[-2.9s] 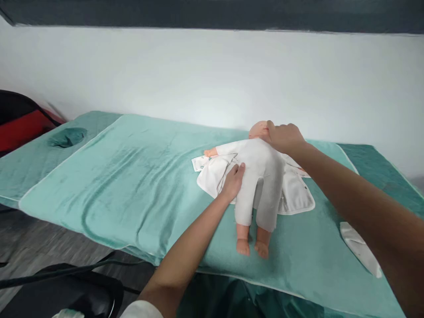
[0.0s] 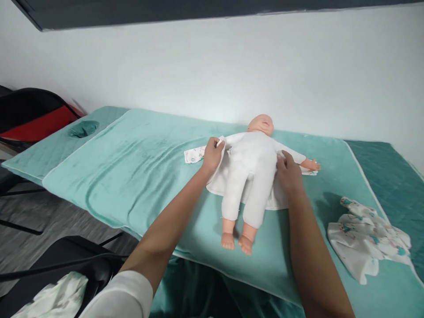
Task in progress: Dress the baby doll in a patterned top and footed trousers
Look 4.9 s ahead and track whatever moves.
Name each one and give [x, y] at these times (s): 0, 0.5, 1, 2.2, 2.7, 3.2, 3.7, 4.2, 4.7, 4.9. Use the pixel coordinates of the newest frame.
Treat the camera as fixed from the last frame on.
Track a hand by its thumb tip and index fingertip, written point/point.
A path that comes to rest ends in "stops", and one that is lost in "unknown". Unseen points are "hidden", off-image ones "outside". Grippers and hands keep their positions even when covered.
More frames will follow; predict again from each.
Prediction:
baby doll: [252, 164] [244, 164] [243, 168] [243, 170] [243, 170] [244, 171] [239, 170] [236, 170] stops
patterned baby top: [221, 168] [223, 154] [227, 161] [229, 163] [232, 162] [271, 179] [273, 179] [273, 177] [274, 174] [272, 174]
left hand: [222, 143]/[221, 146] [232, 135]/[231, 138] [247, 154]/[247, 162] [211, 192]/[215, 186] [225, 162]/[228, 156] [264, 145]/[263, 142] [276, 152]/[282, 148] [269, 149]/[277, 147] [267, 150]/[269, 147] [273, 152]/[277, 144]
right hand: [279, 156]/[280, 151] [267, 156]/[266, 146] [260, 160]/[262, 146] [260, 161]/[262, 148] [268, 157]/[267, 154] [296, 157]/[301, 155] [317, 171]/[318, 164] [295, 162]/[298, 166] [316, 150]/[315, 158] [294, 152]/[288, 150]

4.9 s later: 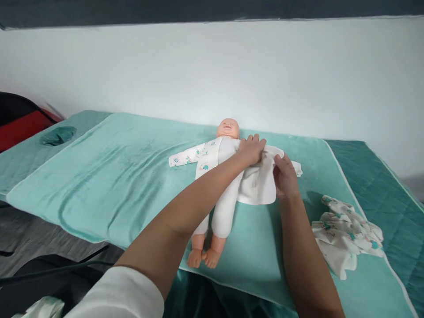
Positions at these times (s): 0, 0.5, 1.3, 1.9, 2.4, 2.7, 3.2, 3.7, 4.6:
patterned baby top: [257, 177] [236, 164] [233, 168] [228, 165] [228, 165] [228, 165] [225, 166] [248, 167] [243, 178]
left hand: [259, 154]/[262, 147] [232, 140]/[237, 141] [229, 150]/[225, 155] [202, 167]/[204, 163] [198, 200]/[199, 195] [197, 194]/[199, 195] [193, 193]/[194, 185] [178, 168]/[183, 167] [178, 183]/[177, 179]
right hand: [276, 156]/[271, 153] [250, 180]/[244, 172] [260, 165]/[261, 164] [244, 178]/[251, 190] [243, 200]/[241, 189] [243, 196]/[247, 188] [251, 200]/[252, 185] [262, 176]/[260, 174] [276, 203]/[284, 196]

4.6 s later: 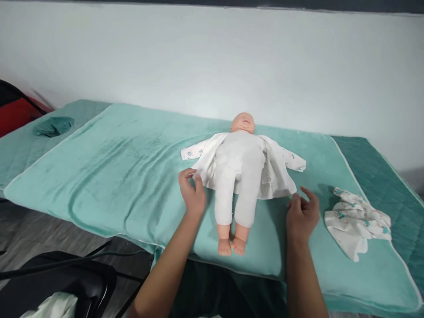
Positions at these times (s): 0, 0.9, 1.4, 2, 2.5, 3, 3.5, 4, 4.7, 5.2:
baby doll: [239, 165] [239, 165] [240, 164] [239, 153] [235, 158] stops
patterned baby top: [271, 168] [279, 170] [279, 170] [279, 170] [269, 155] [271, 161] [274, 163] [271, 166] [271, 168] [266, 182]
patterned baby trousers: [356, 222] [356, 222] [356, 222] [356, 222] [356, 222] [356, 222] [356, 222] [356, 222] [342, 219] [267, 205]
left hand: [197, 175]/[195, 171] [219, 178]/[217, 169] [226, 161]/[224, 158] [231, 150]/[230, 145] [215, 167]/[218, 164] [215, 174]/[218, 172] [214, 171]/[217, 170] [200, 162]/[197, 159] [189, 163]/[188, 157] [244, 211]/[245, 177]
right hand: [293, 193]/[299, 187] [284, 204]/[281, 200] [254, 162]/[261, 154] [248, 153]/[259, 144] [256, 177]/[253, 179] [264, 182]/[265, 189] [273, 186]/[273, 192] [293, 207]/[293, 206] [341, 219]/[356, 213] [285, 201]/[275, 190]

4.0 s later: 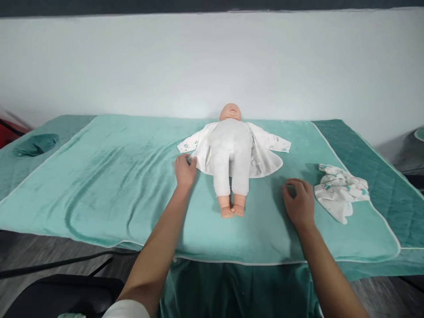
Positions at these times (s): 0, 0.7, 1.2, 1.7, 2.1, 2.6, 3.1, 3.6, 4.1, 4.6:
patterned baby trousers: [341, 190] [328, 188] [258, 178] [231, 181] [203, 219] [206, 211] [208, 217] [205, 209] [215, 199] [216, 203]
left hand: [195, 159]/[191, 157] [185, 162]/[183, 155] [240, 188]/[237, 161] [182, 167]/[175, 154] [189, 167]/[177, 165] [197, 177]/[198, 175] [201, 164]/[200, 172] [200, 157]/[201, 158] [215, 175]/[217, 166] [229, 180]/[220, 184]
right hand: [286, 186]/[286, 185] [327, 189]/[338, 181] [272, 169]/[263, 164] [254, 174]/[251, 179] [213, 184]/[207, 158] [200, 162]/[213, 159] [209, 179]/[222, 180] [213, 197]/[222, 194] [224, 139]/[215, 149] [218, 156]/[216, 157]

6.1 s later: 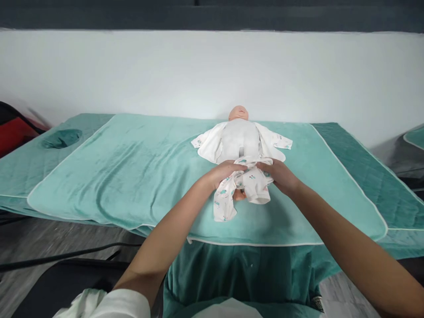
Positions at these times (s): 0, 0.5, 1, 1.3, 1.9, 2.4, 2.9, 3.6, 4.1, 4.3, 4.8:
patterned baby trousers: [242, 184] [242, 202] [241, 203] [243, 198] [240, 182] [241, 174] [240, 177] [237, 175] [238, 170] [237, 169] [240, 164]
left hand: [250, 169]/[251, 171] [256, 188]/[255, 188] [258, 189]/[257, 189] [259, 194]/[261, 186] [250, 163]/[251, 158] [245, 153]/[242, 151] [242, 148]/[237, 152] [241, 143]/[233, 145] [239, 145]/[237, 144] [237, 141]/[236, 144] [242, 145]/[243, 147]
right hand: [255, 164]/[255, 167] [251, 190]/[250, 191] [256, 190]/[255, 193] [262, 187]/[263, 189] [262, 164]/[263, 165] [259, 155]/[260, 153] [251, 155]/[249, 152] [239, 164]/[239, 161] [239, 145]/[238, 148] [236, 163]/[235, 158] [244, 148]/[239, 148]

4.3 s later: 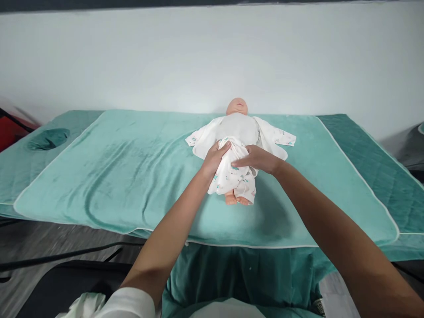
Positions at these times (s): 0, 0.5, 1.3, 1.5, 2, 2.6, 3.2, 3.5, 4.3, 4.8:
patterned baby trousers: [234, 172] [238, 167] [239, 175] [242, 178] [240, 191] [232, 197] [232, 195] [230, 187] [235, 175] [234, 179]
left hand: [233, 141]/[232, 144] [239, 146]/[240, 147] [232, 157]/[237, 157] [241, 162]/[242, 164] [236, 190]/[239, 187] [215, 195]/[216, 203] [214, 190]/[216, 192] [211, 170]/[213, 169] [211, 163]/[213, 160] [212, 159]/[215, 161]
right hand: [233, 166]/[231, 160] [241, 150]/[236, 148] [236, 165]/[232, 158] [234, 163]/[231, 159] [233, 179]/[231, 174] [229, 191]/[232, 181] [228, 189]/[226, 180] [229, 181]/[225, 174] [251, 150]/[255, 157] [251, 168]/[254, 168]

